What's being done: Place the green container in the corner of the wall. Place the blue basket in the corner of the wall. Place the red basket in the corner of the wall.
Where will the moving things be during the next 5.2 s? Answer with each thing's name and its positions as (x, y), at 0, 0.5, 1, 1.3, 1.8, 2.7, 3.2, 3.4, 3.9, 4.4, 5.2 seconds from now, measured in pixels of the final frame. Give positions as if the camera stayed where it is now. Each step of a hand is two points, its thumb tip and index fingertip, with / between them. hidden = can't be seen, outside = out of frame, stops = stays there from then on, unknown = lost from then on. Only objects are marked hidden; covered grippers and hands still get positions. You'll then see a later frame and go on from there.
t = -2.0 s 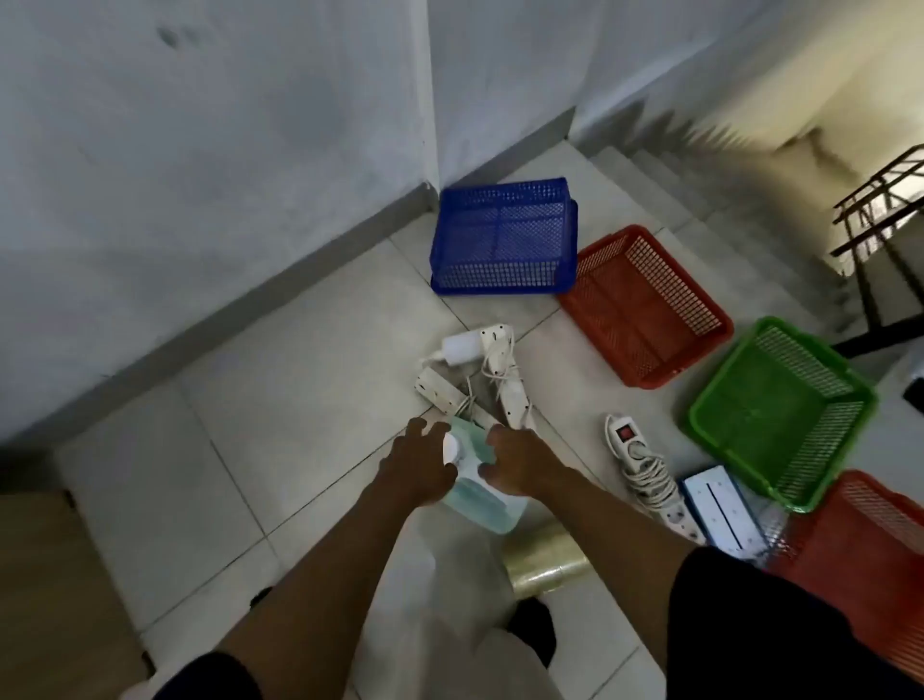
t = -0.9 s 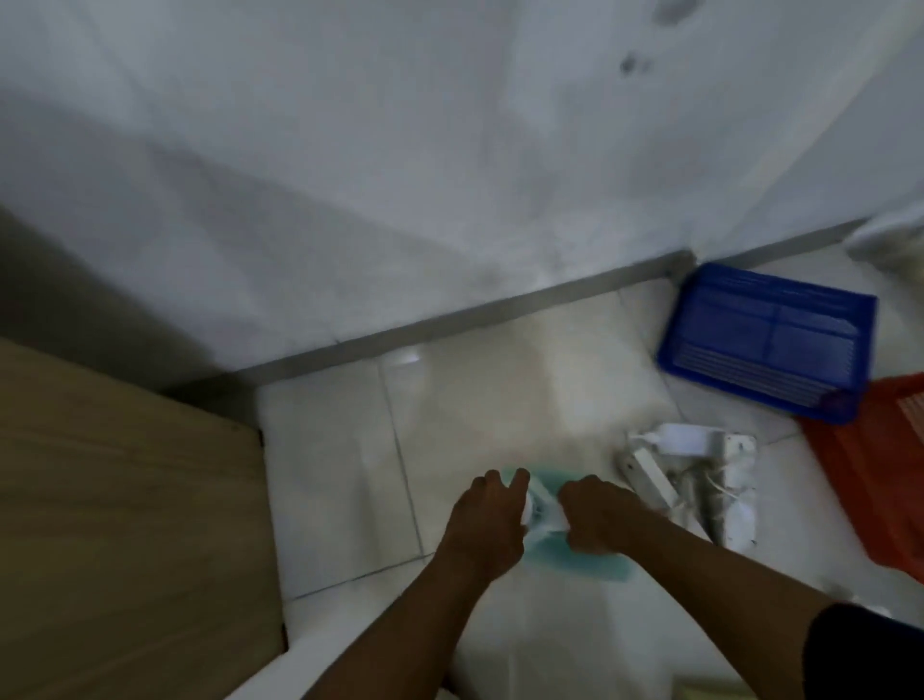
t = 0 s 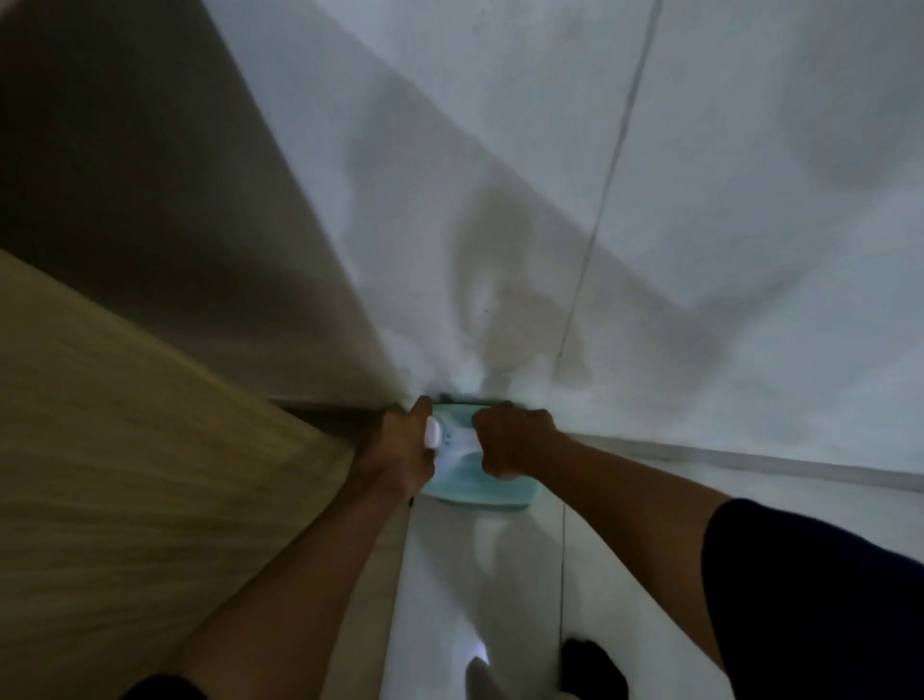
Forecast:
jerrycan of green liquid: (474, 459) (511, 459) (480, 441) (480, 441) (480, 441) (480, 441) (480, 441) (480, 441) (480, 441) (480, 441) hidden
blue plastic basket: outside outside outside outside outside outside (922, 676) (826, 656) (712, 612) (706, 637) hidden
left hand: (438, 439)/(427, 395) (471, 453)/(464, 391) (728, 622)/(690, 508) outside outside outside (908, 678)/(845, 647) (739, 656)/(709, 624) (634, 599)/(610, 587) (707, 694)/(657, 627) outside
right hand: (487, 452)/(480, 427) (571, 423)/(557, 414) outside outside outside outside outside outside/(800, 687) (774, 685)/(803, 642) outside/(805, 667) outside

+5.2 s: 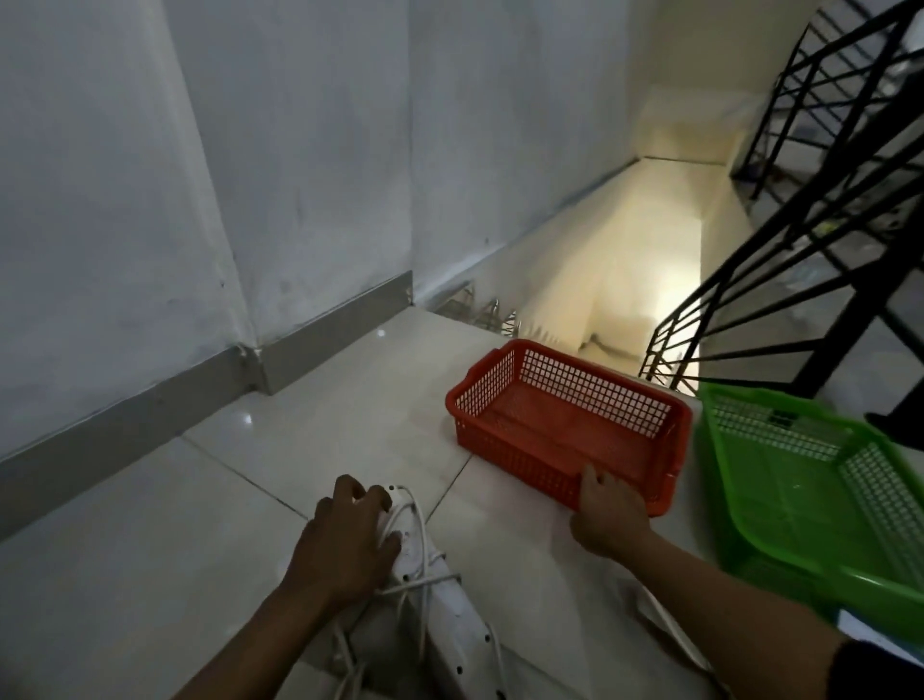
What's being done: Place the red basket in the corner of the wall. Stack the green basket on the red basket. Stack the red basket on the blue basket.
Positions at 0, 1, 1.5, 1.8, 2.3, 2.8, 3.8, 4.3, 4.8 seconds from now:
red plastic basket: (570, 423) (74, 523) (124, 631) stops
green plastic basket: (808, 498) (808, 498) (808, 498) (832, 503) (705, 452) (301, 370) (103, 521) hidden hidden
left hand: (405, 524)/(392, 491) (138, 629)/(118, 583) (413, 525)/(402, 483) (544, 551)/(537, 507) (527, 546)/(519, 510) (309, 517)/(305, 451) (244, 542)/(221, 515) (726, 611)/(701, 572) (864, 699)/(838, 664)
right hand: (576, 507)/(583, 467) (273, 522)/(264, 498) (547, 492)/(549, 456) (731, 554)/(750, 527) (685, 531)/(676, 523) (446, 455)/(422, 439) (337, 515)/(332, 457) (845, 619)/(856, 565) outside

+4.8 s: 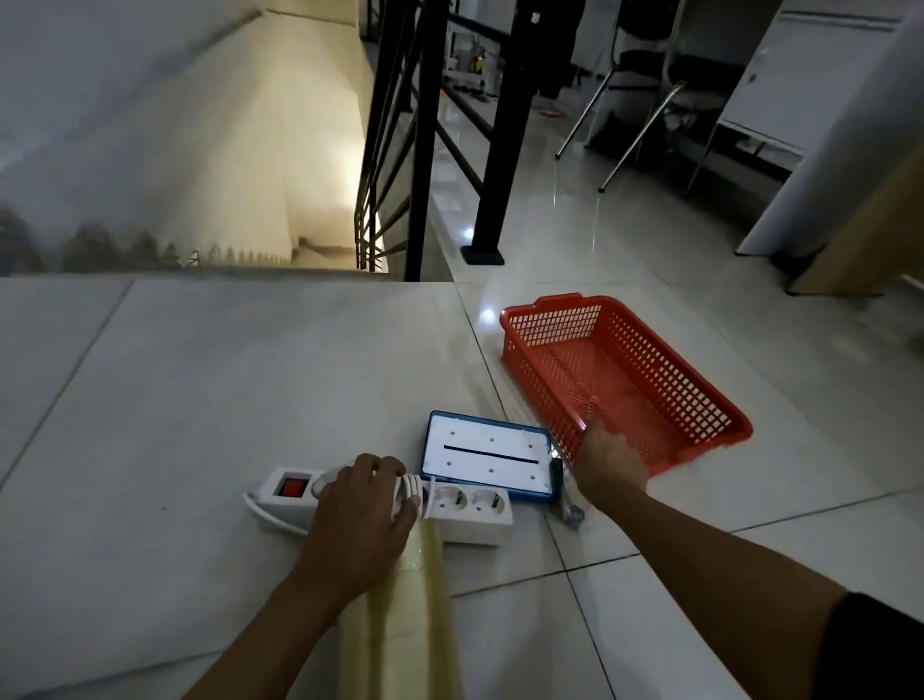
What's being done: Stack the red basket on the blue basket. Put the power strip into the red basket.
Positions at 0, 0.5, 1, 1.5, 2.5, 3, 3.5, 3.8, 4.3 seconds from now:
red plastic basket: (618, 382) (393, 283) hidden hidden hidden hidden hidden hidden hidden
left hand: (413, 491)/(404, 472) (315, 455)/(295, 399) outside unknown
right hand: (580, 451)/(591, 439) (474, 396)/(464, 369) outside unknown

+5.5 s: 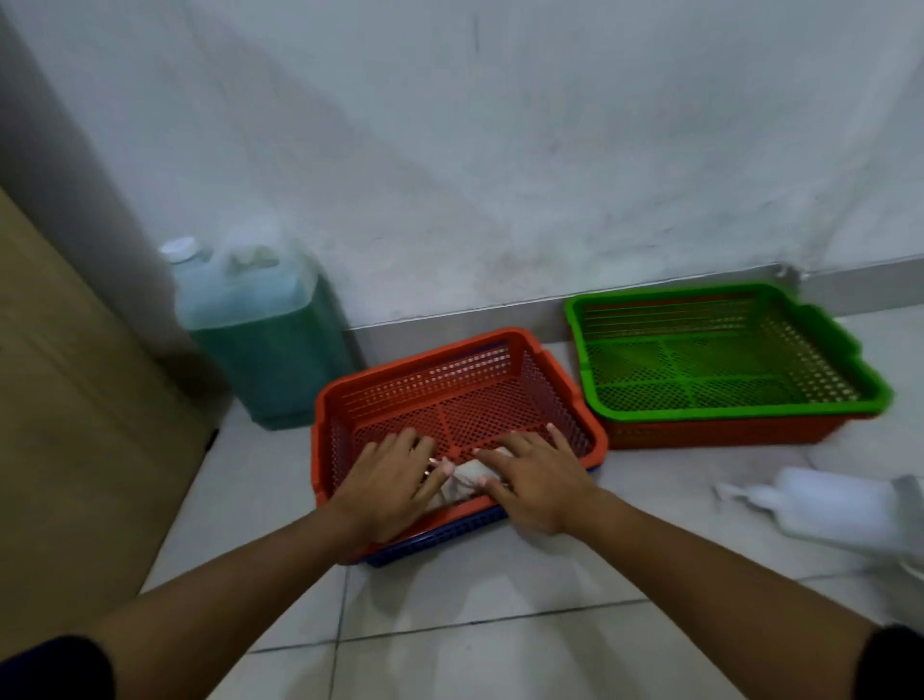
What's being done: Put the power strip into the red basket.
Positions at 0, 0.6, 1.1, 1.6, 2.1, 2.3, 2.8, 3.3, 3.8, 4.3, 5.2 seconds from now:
white power strip: hidden outside outside (792, 461) (469, 380) (433, 403) (438, 459) (458, 454) (444, 455) stops
left hand: (451, 462)/(436, 458) (917, 552)/(913, 494) (866, 592)/(911, 539) (733, 480)/(800, 402) (453, 438)/(446, 362) (423, 451)/(416, 376) (418, 472)/(434, 454) (440, 479)/(440, 436) (819, 552)/(838, 490) outside outside
right hand: (481, 474)/(474, 444) outside outside (813, 536)/(815, 430) (566, 423)/(537, 362) (526, 447)/(513, 396) (524, 461)/(514, 439) (521, 464)/(518, 441) (886, 621)/(881, 531) outside outside

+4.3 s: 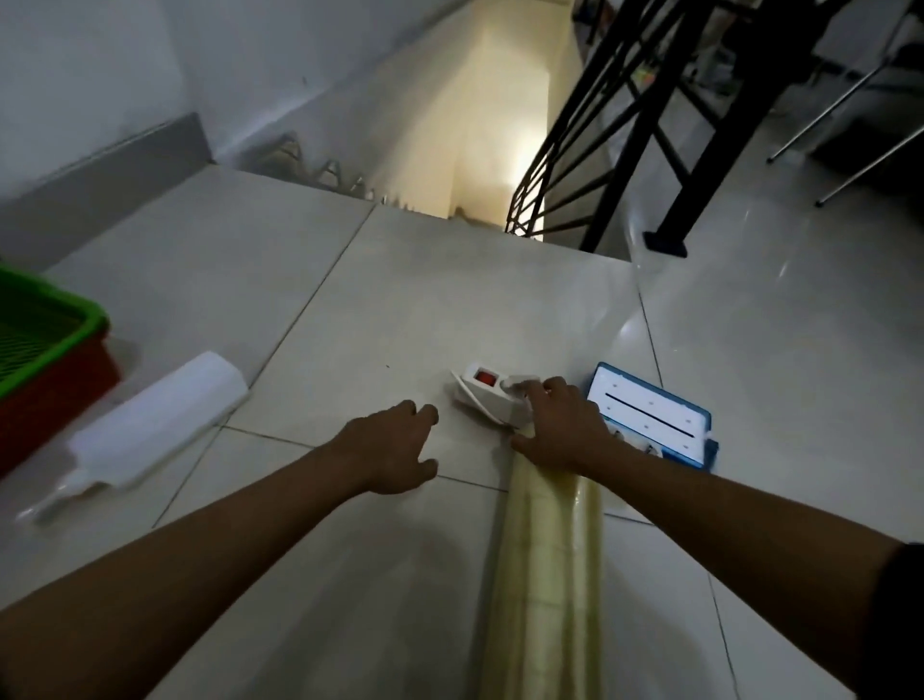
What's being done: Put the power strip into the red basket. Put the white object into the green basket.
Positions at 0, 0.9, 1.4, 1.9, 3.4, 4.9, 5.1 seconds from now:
white power strip with red switch: (549, 414) (406, 369) outside hidden hidden hidden hidden
white squeeze bottle: (152, 423) (152, 423) (152, 423) (152, 423) (152, 423) outside outside
left hand: (443, 456)/(438, 408) (372, 435)/(334, 335) outside unknown
right hand: (508, 436)/(520, 382) (372, 413)/(329, 346) outside outside (43, 527)/(5, 484) outside outside

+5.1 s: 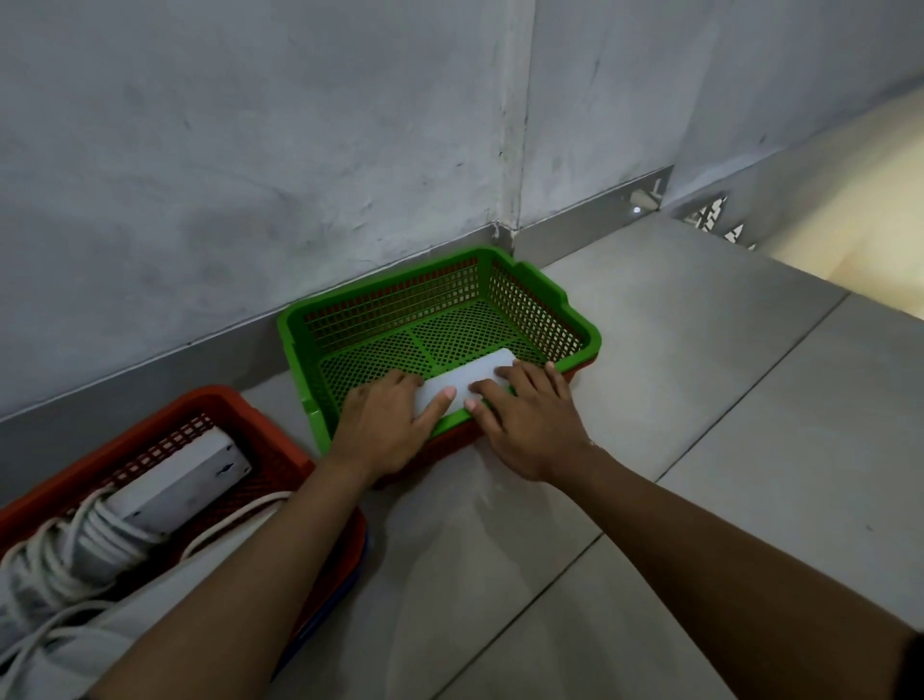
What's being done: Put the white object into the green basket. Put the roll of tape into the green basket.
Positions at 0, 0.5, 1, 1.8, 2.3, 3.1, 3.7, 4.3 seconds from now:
long roll of clear tape: hidden outside outside hidden outside (836, 444) (430, 312) (436, 334)
left hand: (447, 385)/(421, 387) (641, 450)/(610, 416) outside (922, 555)/(856, 577) (668, 465)/(668, 516) (535, 369)/(508, 405) (315, 287)/(323, 336) (382, 338)/(331, 367)
right hand: (474, 399)/(472, 379) (669, 504)/(647, 449) outside outside (779, 442)/(834, 429) outside/(900, 291) (537, 288)/(550, 261) (477, 355)/(479, 321)

